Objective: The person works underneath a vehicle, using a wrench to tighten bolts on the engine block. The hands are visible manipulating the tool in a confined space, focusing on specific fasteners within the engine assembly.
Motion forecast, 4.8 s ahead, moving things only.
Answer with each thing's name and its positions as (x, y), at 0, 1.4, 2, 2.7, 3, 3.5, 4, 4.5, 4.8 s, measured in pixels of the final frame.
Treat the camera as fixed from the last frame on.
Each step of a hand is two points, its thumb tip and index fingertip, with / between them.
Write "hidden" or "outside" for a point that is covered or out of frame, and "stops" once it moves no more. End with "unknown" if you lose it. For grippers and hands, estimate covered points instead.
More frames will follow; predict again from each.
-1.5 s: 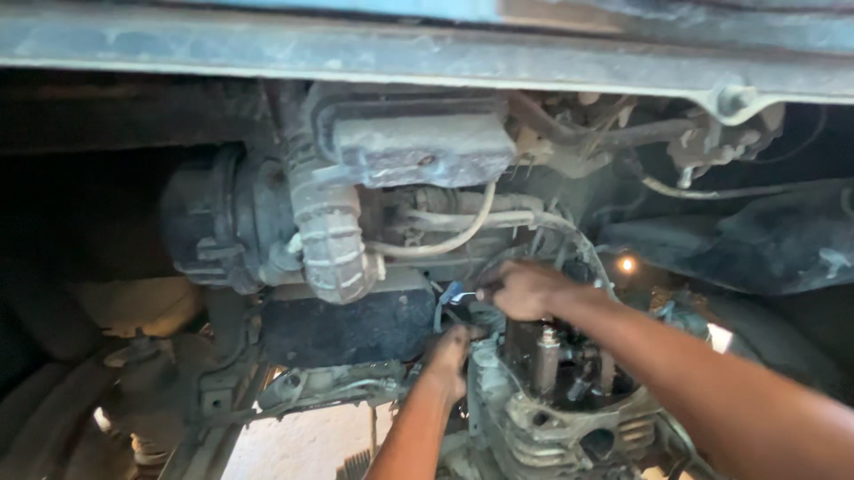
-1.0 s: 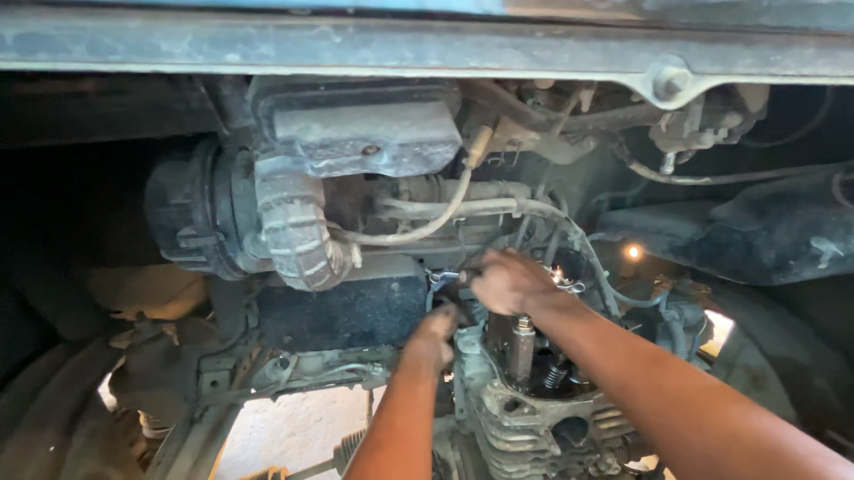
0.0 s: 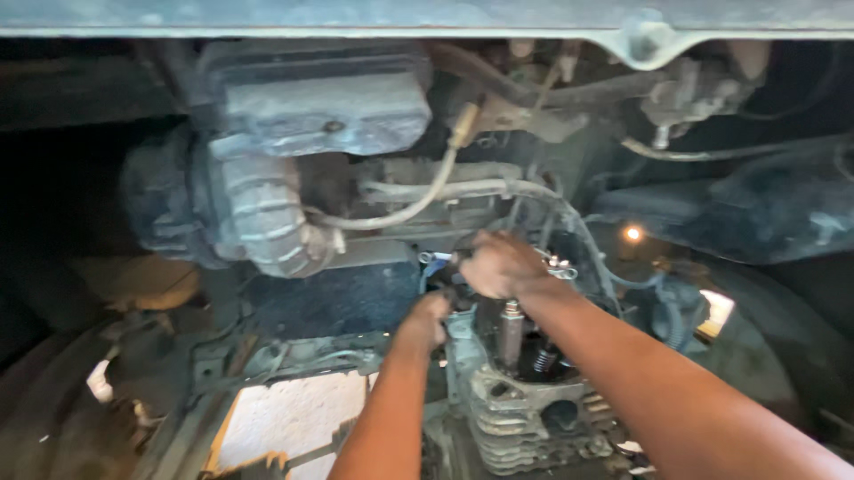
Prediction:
left hand: (462, 297)/(467, 298) (449, 294)/(454, 293) (448, 292)/(459, 300) (449, 290)/(458, 295) (448, 288)/(456, 293) (447, 300)/(460, 301) (449, 298)/(461, 300) (430, 297)/(430, 296) (436, 290)/(446, 283)
right hand: (455, 259)/(470, 243) (457, 259)/(463, 247) (460, 263)/(469, 249) (457, 260)/(468, 247) (455, 260)/(465, 244) (456, 261)/(466, 248) (455, 260)/(469, 244) (455, 263)/(469, 251) (486, 272)/(478, 249)

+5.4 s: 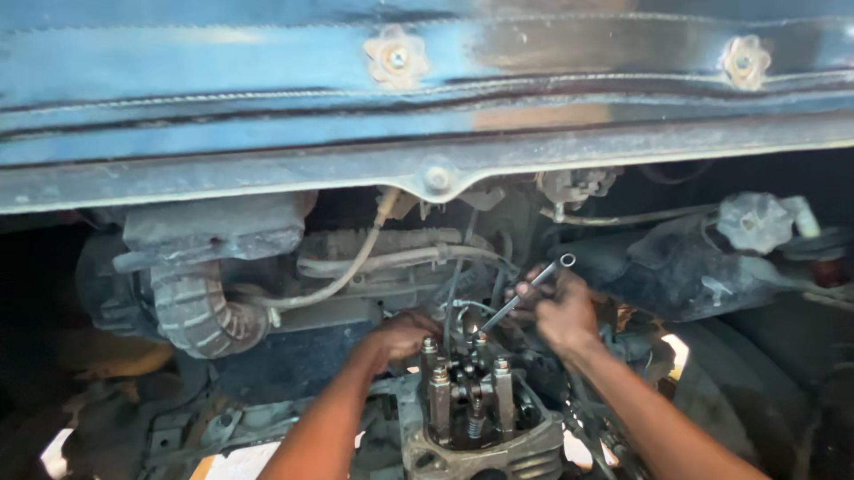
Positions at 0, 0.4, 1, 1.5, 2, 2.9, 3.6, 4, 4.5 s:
silver double-ended ring wrench: (524, 293) (518, 309) (521, 314) (520, 303) (515, 303) (513, 302) (503, 302) (472, 294) (516, 310)
left hand: (433, 344)/(441, 347) (426, 357)/(436, 357) (454, 345)/(450, 331) (453, 343)/(455, 334) (451, 341)/(450, 330) (461, 341)/(447, 336) (457, 345)/(447, 339) (453, 344)/(444, 331) (445, 350)/(439, 338)
right hand: (521, 292)/(524, 282) (517, 304)/(518, 300) (521, 309)/(522, 299) (520, 302)/(521, 292) (520, 306)/(520, 294) (510, 291)/(512, 286) (501, 298)/(509, 293) (472, 303)/(476, 286) (518, 307)/(517, 298)

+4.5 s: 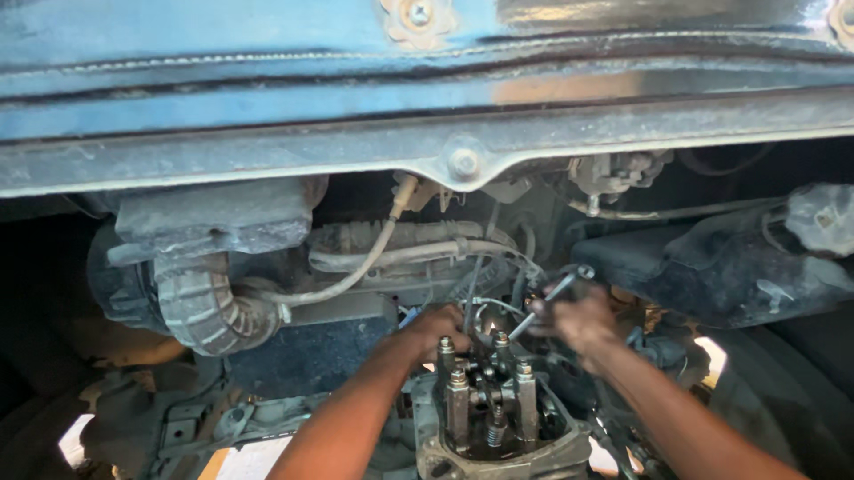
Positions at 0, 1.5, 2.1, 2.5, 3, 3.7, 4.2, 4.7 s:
silver double-ended ring wrench: (542, 307) (474, 300) (548, 320) (515, 298) (524, 296) (543, 285) (583, 343) (589, 370)
left hand: (464, 347)/(458, 334) (460, 339)/(464, 333) (467, 343)/(458, 333) (459, 351)/(461, 342) (419, 358)/(427, 366) (415, 360)/(438, 372) (412, 356)/(428, 370) (403, 354)/(429, 375)
right hand: (544, 304)/(543, 294) (469, 300)/(474, 288) (548, 312)/(554, 305) (515, 294)/(515, 284) (525, 283)/(523, 271) (537, 224)/(533, 222) (553, 360)/(578, 329) (552, 386)/(579, 379)

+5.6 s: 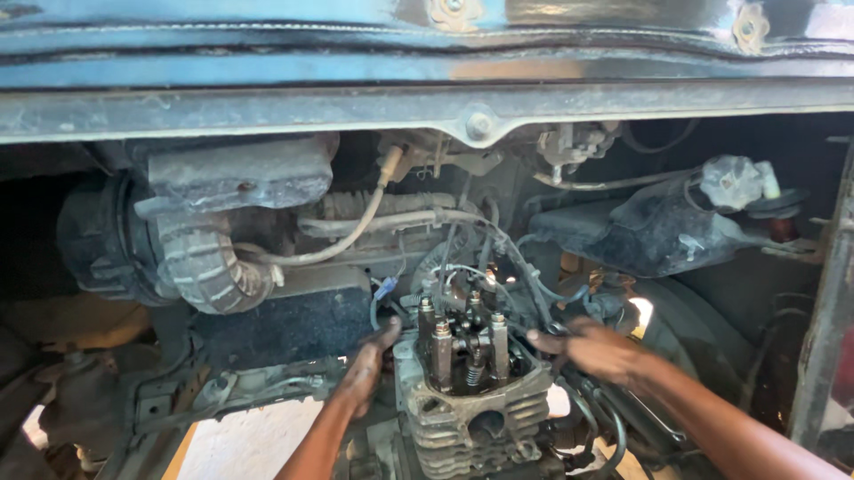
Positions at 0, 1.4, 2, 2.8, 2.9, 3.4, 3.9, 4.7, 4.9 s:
silver double-ended ring wrench: (624, 384) (521, 275) (529, 297) (525, 297) (523, 296) (522, 291) (518, 281) (459, 270) (510, 276)
left hand: (399, 321)/(416, 335) (436, 317)/(439, 317) (448, 311)/(439, 313) (447, 309)/(437, 284) (446, 309)/(442, 294) (456, 310)/(443, 285) (453, 306)/(458, 297) (443, 318)/(437, 316) (450, 313)/(439, 298)
right hand: (535, 342)/(554, 345) (542, 255)/(537, 245) (547, 287)/(554, 280) (548, 287)/(552, 279) (544, 280)/(549, 273) (541, 281)/(554, 265) (533, 275)/(543, 259) (479, 288)/(459, 269) (508, 287)/(507, 272)

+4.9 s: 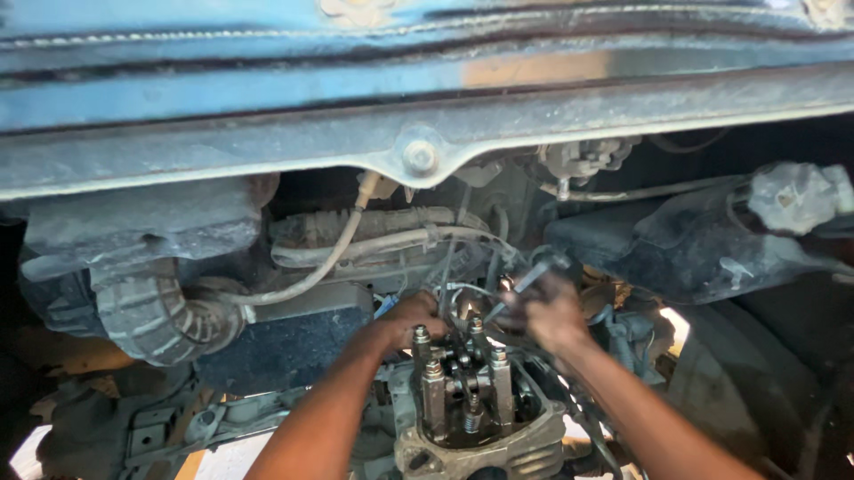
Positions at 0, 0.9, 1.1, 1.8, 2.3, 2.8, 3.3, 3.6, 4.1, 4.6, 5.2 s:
silver double-ended ring wrench: (515, 292) (530, 316) (530, 316) (529, 304) (535, 324) (506, 294) (534, 323) (524, 309) (519, 304) (531, 318) (534, 320)
left hand: (447, 332)/(437, 313) (445, 337)/(442, 329) (440, 339)/(436, 328) (442, 339)/(438, 327) (444, 337)/(442, 325) (441, 341)/(436, 338) (441, 337)/(438, 332) (437, 335)/(436, 329) (440, 337)/(436, 331) (440, 335)/(437, 324) (448, 330)/(437, 317)
right hand: (513, 304)/(512, 286) (522, 317)/(526, 312) (525, 312)/(524, 306) (518, 303)/(524, 297) (531, 319)/(532, 315) (491, 301)/(498, 289) (530, 310)/(530, 307) (524, 310)/(518, 301) (513, 303)/(516, 299) (525, 315)/(535, 311) (527, 316)/(538, 312)

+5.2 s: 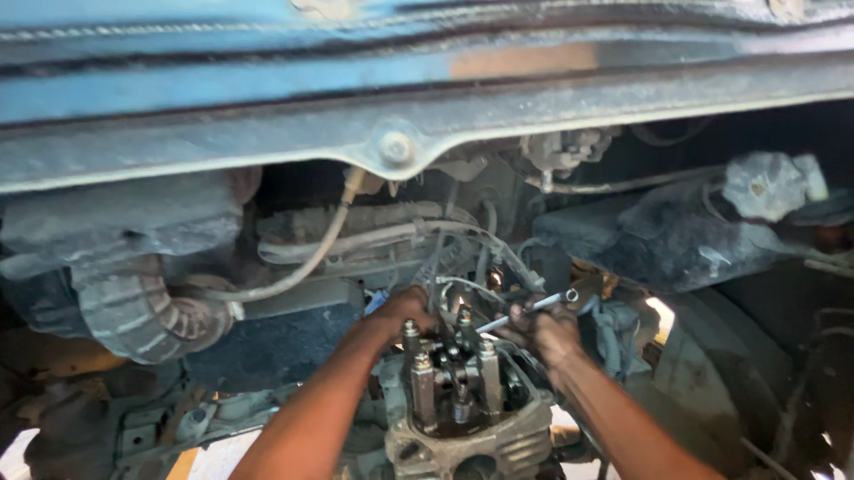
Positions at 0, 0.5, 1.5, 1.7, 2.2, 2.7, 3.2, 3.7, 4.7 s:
silver double-ended ring wrench: (520, 313) (528, 314) (440, 278) (426, 278) (380, 294) (323, 317) (346, 303) (353, 309) (357, 312)
left hand: (437, 325)/(426, 312) (439, 323)/(428, 310) (445, 326)/(434, 325) (445, 322)/(437, 322) (383, 264)/(379, 306) (310, 295)/(327, 306) (331, 285)/(344, 302) (339, 306)/(347, 295) (346, 300)/(355, 308)
right hand: (514, 310)/(524, 305) (521, 308)/(529, 305) (438, 292)/(434, 274) (484, 310)/(460, 294) (479, 319)/(471, 313) (457, 304)/(457, 305) (455, 299)/(456, 300) (452, 292)/(453, 293) (467, 297)/(462, 295)

